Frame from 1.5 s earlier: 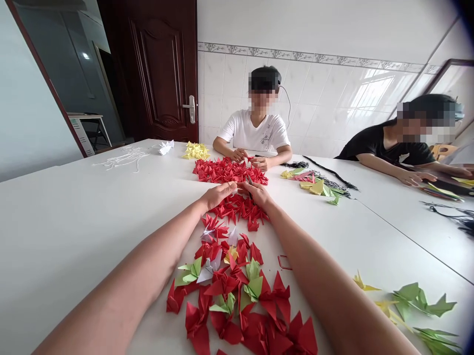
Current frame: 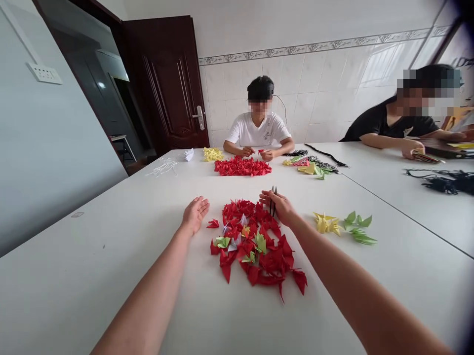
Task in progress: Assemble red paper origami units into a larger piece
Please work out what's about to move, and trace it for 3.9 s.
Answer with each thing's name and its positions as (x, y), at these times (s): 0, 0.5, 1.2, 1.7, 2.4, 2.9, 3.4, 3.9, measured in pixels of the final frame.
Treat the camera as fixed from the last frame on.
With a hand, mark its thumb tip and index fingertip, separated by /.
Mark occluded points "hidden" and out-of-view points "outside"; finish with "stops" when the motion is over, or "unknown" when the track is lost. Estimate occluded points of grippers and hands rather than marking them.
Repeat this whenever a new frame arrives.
black thread snips: (273, 201) (291, 210) (286, 207) (286, 209) (280, 185) (298, 181) (324, 202) (292, 201)
red origami crane: (213, 224) (213, 224) (214, 219) (201, 213) (248, 186) (262, 185) stops
left hand: (205, 197)/(206, 199) (198, 218)/(194, 215) (219, 221)/(217, 215) (206, 214)/(199, 207) (252, 191)/(246, 166) (269, 193)/(261, 166) (265, 205)/(258, 160) (266, 208)/(258, 163)
right hand: (268, 190)/(263, 193) (286, 197)/(280, 202) (282, 195)/(276, 202) (283, 196)/(277, 203) (267, 191)/(266, 182) (273, 181)/(270, 185) (303, 202)/(282, 198) (293, 203)/(273, 201)

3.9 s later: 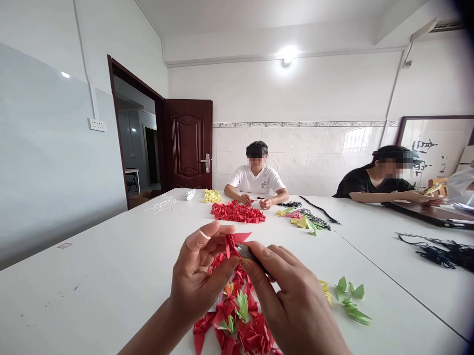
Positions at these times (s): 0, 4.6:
red origami crane: (236, 241) (278, 268)

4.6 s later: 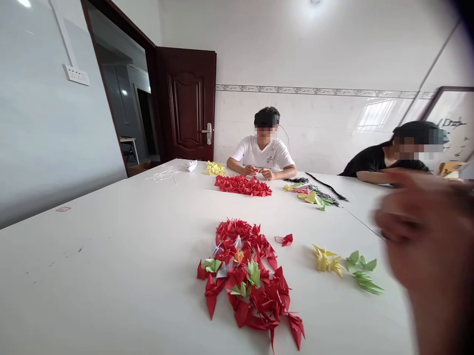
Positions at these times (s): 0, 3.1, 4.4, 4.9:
black thread snips: hidden (346, 260) (290, 283) (293, 283)
red origami crane: hidden (210, 272) (292, 272) (295, 274)

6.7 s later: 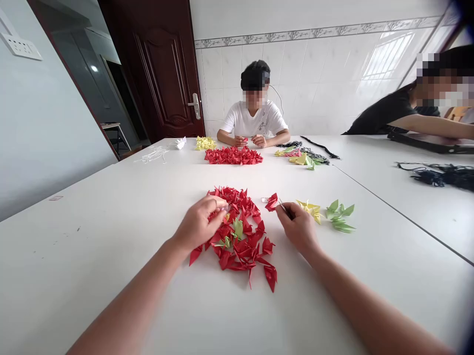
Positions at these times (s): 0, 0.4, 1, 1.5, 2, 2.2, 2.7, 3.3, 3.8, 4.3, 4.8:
black thread snips: (286, 210) (284, 211) (287, 211) (272, 245) (266, 245) (268, 245) (267, 244) (269, 246) (273, 242) (287, 225) (354, 200)
green origami crane: (199, 228) (199, 228) (206, 210) (239, 233) (246, 228) (250, 231) (252, 233) (253, 235) (245, 229) (270, 220) (338, 211)
left hand: (224, 213)/(229, 208) (204, 212)/(209, 209) (205, 212)/(204, 214) (239, 230)/(245, 229) (246, 232)/(254, 221) (245, 234)/(258, 224) (244, 236)/(261, 226) (245, 236)/(263, 225) (243, 232)/(254, 216) (243, 234)/(250, 216) (223, 230)/(236, 229)
right hand: (277, 211)/(277, 216) (276, 210)/(275, 211) (276, 210)/(276, 211) (260, 244)/(254, 236) (255, 248)/(251, 244) (256, 245)/(258, 255) (256, 244)/(258, 258) (256, 244)/(257, 256) (261, 245)/(256, 233) (282, 224)/(276, 220) (345, 201)/(345, 204)

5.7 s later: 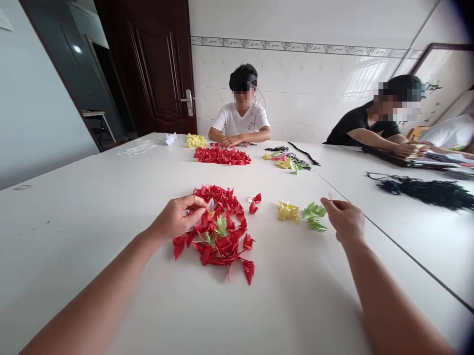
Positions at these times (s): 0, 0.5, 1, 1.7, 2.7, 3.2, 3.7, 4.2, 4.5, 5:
black thread snips: (330, 201) (269, 219) (237, 236) (235, 239) (276, 215) (270, 216) (266, 220) (253, 236) (252, 231) (251, 225)
red origami crane: (201, 210) (205, 205) (225, 222) (226, 225) (262, 214) (257, 217) stops
green origami crane: (206, 239) (206, 239) (206, 239) (206, 239) (206, 239) (208, 238) (215, 218) (234, 233) (236, 232) (232, 223)
left hand: (205, 211)/(207, 212) (213, 211)/(214, 197) (224, 227)/(231, 213) (224, 226)/(231, 213) (204, 228)/(212, 227) (202, 233)/(205, 237) (209, 218)/(210, 218) (228, 235)/(234, 239) (231, 236)/(239, 230) (227, 225)/(229, 222)
right hand: (322, 200)/(325, 207) (256, 217)/(257, 210) (238, 239)/(230, 231) (239, 241)/(230, 235) (266, 215)/(269, 221) (261, 216)/(264, 221) (253, 217)/(254, 212) (238, 236)/(238, 232) (240, 234)/(237, 236) (245, 229)/(240, 231)

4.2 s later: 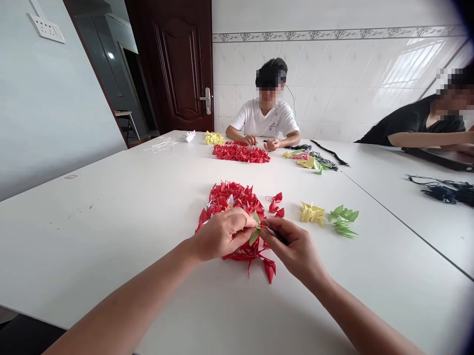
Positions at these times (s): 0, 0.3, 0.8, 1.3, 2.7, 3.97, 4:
black thread snips: (277, 234) (277, 228) (277, 222) (263, 229) hidden (276, 236) (278, 235)
green origami crane: (256, 229) (259, 228) (256, 218) (257, 217) (260, 223) (257, 219) (256, 219)
left hand: (252, 230)/(258, 234) (255, 231)/(264, 225) (251, 220)/(253, 218) (248, 221)/(263, 211) (250, 226)/(267, 217) (248, 221)/(258, 211) (248, 222)/(258, 212)
right hand: (262, 232)/(260, 229) (265, 230)/(260, 231) (271, 225)/(264, 227) (262, 231)/(258, 241) (263, 230)/(271, 248) (261, 235)/(261, 236) (262, 234)/(262, 232)

